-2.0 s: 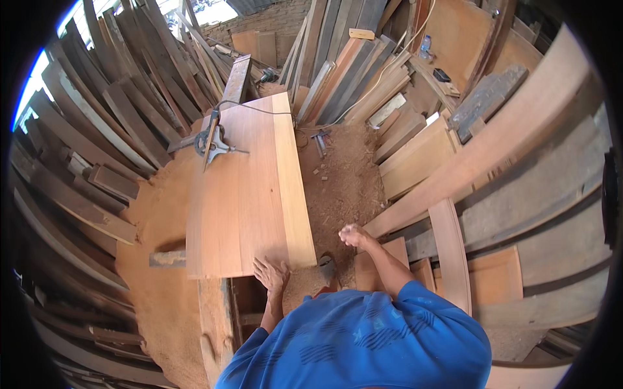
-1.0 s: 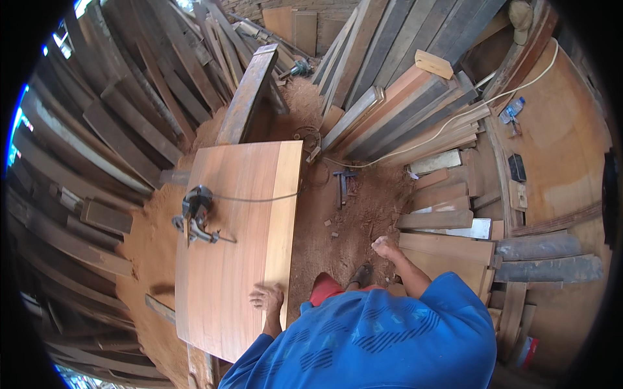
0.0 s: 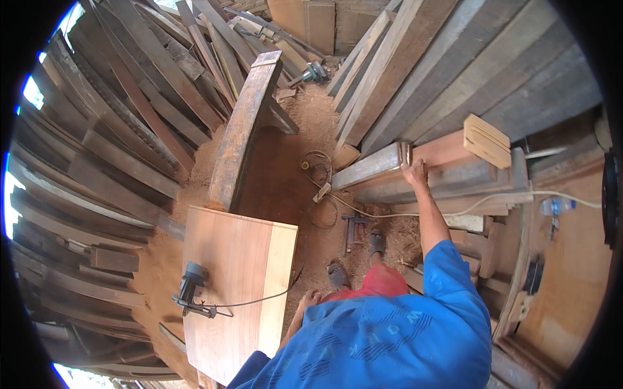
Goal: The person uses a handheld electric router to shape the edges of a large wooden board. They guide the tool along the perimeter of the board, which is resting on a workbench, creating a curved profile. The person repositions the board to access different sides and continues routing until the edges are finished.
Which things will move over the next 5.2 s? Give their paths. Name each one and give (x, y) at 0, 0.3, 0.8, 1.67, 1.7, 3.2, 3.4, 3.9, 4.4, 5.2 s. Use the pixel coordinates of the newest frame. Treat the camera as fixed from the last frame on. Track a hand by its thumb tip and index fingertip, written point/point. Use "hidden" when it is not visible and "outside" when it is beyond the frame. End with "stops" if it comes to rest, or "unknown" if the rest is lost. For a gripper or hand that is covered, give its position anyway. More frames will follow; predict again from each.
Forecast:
short grey wooden plank: (370, 166) (371, 165) (368, 168) (375, 186) (376, 187) (488, 241) (490, 240) (498, 238) (503, 247) (522, 257)
left hand: (321, 292)/(316, 288) (338, 292)/(336, 291) (345, 244)/(346, 246) (367, 196)/(373, 192) (368, 199)/(374, 195) (388, 255)/(386, 259) (339, 252)/(334, 255) (385, 260)/(381, 260) (357, 257)/(352, 258) (369, 254)/(363, 255)
right hand: (402, 165)/(416, 162) (388, 159)/(411, 156) (375, 170)/(397, 169) (367, 198)/(388, 194) (372, 201)/(392, 196) (464, 245)/(479, 241) (467, 245)/(482, 241) (480, 244)/(492, 243) (486, 254)/(498, 249) (482, 265)/(495, 259)

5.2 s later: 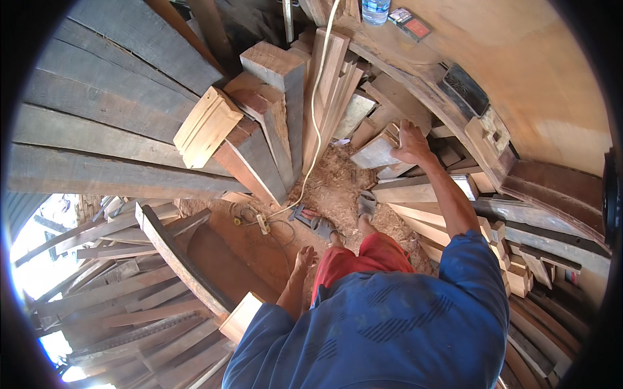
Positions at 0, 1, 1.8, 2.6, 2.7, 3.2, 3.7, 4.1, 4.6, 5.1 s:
short grey wooden plank: (378, 150) (376, 164) (313, 266) (313, 266) (313, 266) (313, 266) (313, 266) hidden hidden hidden
small grooved pale wood block: (207, 127) (207, 127) (207, 127) (207, 127) (207, 127) (199, 134) (187, 140) (195, 174) hidden hidden
left hand: (311, 246)/(313, 246) (317, 244)/(319, 244) (306, 286)/(309, 281) (313, 284)/(319, 281) (306, 276)/(312, 273) (303, 273)/(310, 271) (303, 266)/(308, 265) (302, 267)/(309, 263) (345, 293)/(352, 285) (375, 306)/(379, 297)
right hand: (395, 151)/(404, 125) (428, 149)/(436, 129) (361, 238)/(366, 238) (275, 204)/(274, 193) (248, 189)/(248, 173) (215, 117)/(224, 130) (229, 108)/(238, 122) (207, 225)/(216, 226) unknown

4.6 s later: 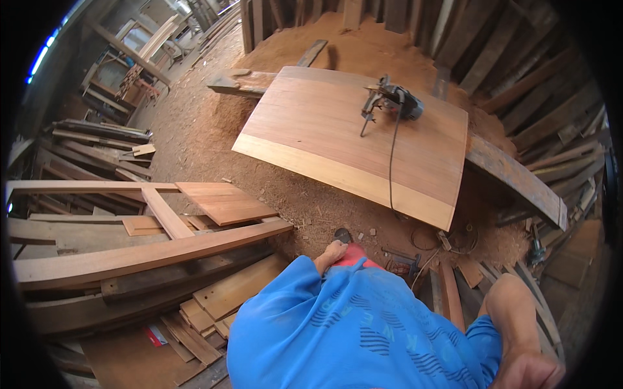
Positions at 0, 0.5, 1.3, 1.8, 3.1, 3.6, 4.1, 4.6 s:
handheld electric router: (393, 101) (393, 101) (393, 101) (392, 101) (390, 99) (404, 111) (400, 107) (386, 96)
large wooden board: (358, 136) (358, 136) (358, 136) (341, 139) (347, 144) (342, 145) (341, 136) (341, 144)
left hand: (347, 247)/(343, 251) (309, 236)/(310, 242) (291, 201)/(295, 205) (256, 165)/(259, 171) (245, 167)/(247, 170) (251, 167)/(252, 171) (251, 162)/(247, 161) (256, 147)/(256, 148)

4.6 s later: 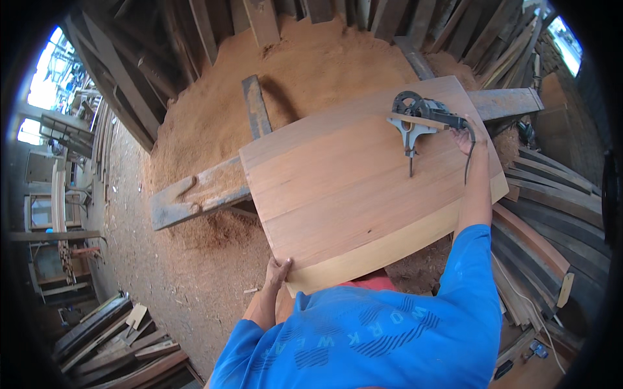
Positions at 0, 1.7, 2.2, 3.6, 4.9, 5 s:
handheld electric router: (421, 117) (416, 273) (377, 271) (312, 328) (318, 282) (318, 281)
large wooden board: (368, 185) (380, 173) (380, 173) (372, 174) (379, 177) (380, 179)
left hand: (292, 259)/(285, 257) (310, 245)/(310, 234) (397, 257)/(408, 229) (280, 235)/(278, 228) (347, 109)/(339, 99) (347, 108)/(339, 99)
right hand: (467, 114)/(460, 116) (398, 314)/(411, 299) (343, 335)/(360, 312) (269, 349)/(276, 349) (313, 285)/(308, 287) (312, 283)/(308, 285)

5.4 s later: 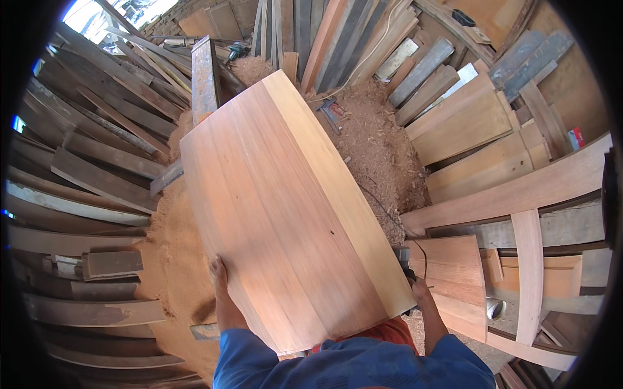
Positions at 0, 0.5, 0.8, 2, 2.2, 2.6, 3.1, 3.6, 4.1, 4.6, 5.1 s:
handheld electric router: (404, 263) (403, 271) (409, 270) (517, 288) (531, 328) (481, 329) (445, 281) (425, 295) (417, 299) (427, 297) (428, 299)
large wooden board: (286, 214) (283, 210) (287, 230) stops
left hand: (218, 257)/(209, 261) (217, 249)/(212, 255) (239, 241)/(220, 239) (342, 302)/(318, 294) (360, 300)/(332, 290) (447, 317)/(450, 295) (439, 332)/(435, 324) (404, 367)/(400, 366) (396, 374)/(393, 372) (389, 329)/(374, 321) (400, 310)/(397, 304)
right hand: (405, 279)/(403, 281) (407, 287)/(404, 287) (408, 287)/(406, 286) (516, 334)/(523, 305) (527, 359)/(531, 333) (492, 347)/(491, 333) (458, 317)/(456, 300) (435, 332)/(433, 318) (426, 334)/(427, 322) (435, 331)/(436, 318) (430, 338)/(432, 326)

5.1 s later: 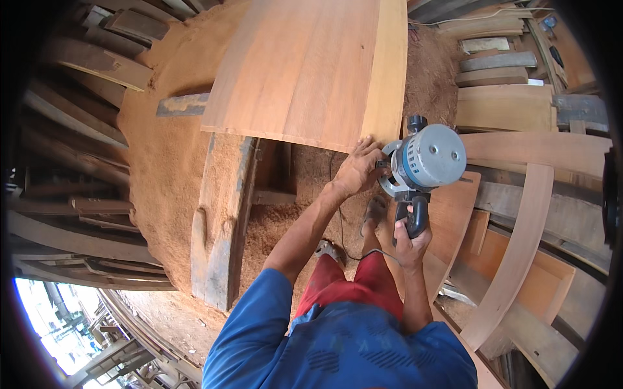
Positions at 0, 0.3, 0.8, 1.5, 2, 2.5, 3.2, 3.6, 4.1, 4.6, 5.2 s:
handheld electric router: (422, 163) (419, 163) (417, 167) (419, 174) (421, 177) (419, 173) (414, 170) (418, 173) (409, 164) (415, 158) (419, 144)
left hand: (381, 171)/(384, 157) (379, 169)/(384, 159) (378, 174)/(382, 165) (377, 175)/(379, 164) (377, 175)/(378, 164) (375, 171)/(377, 159) (373, 168)/(374, 158) (374, 168)/(374, 158) (380, 161)/(385, 152) (376, 162)/(379, 151) (379, 151)/(380, 141)
right hand: (398, 224)/(407, 208) (390, 221)/(400, 206) (390, 227)/(398, 219) (386, 230)/(394, 223) (383, 232)/(392, 224) (379, 227)/(387, 221) (377, 225)/(385, 218) (378, 227)/(387, 220) (383, 219)/(393, 208) (381, 219)/(391, 210) (385, 205)/(393, 197)

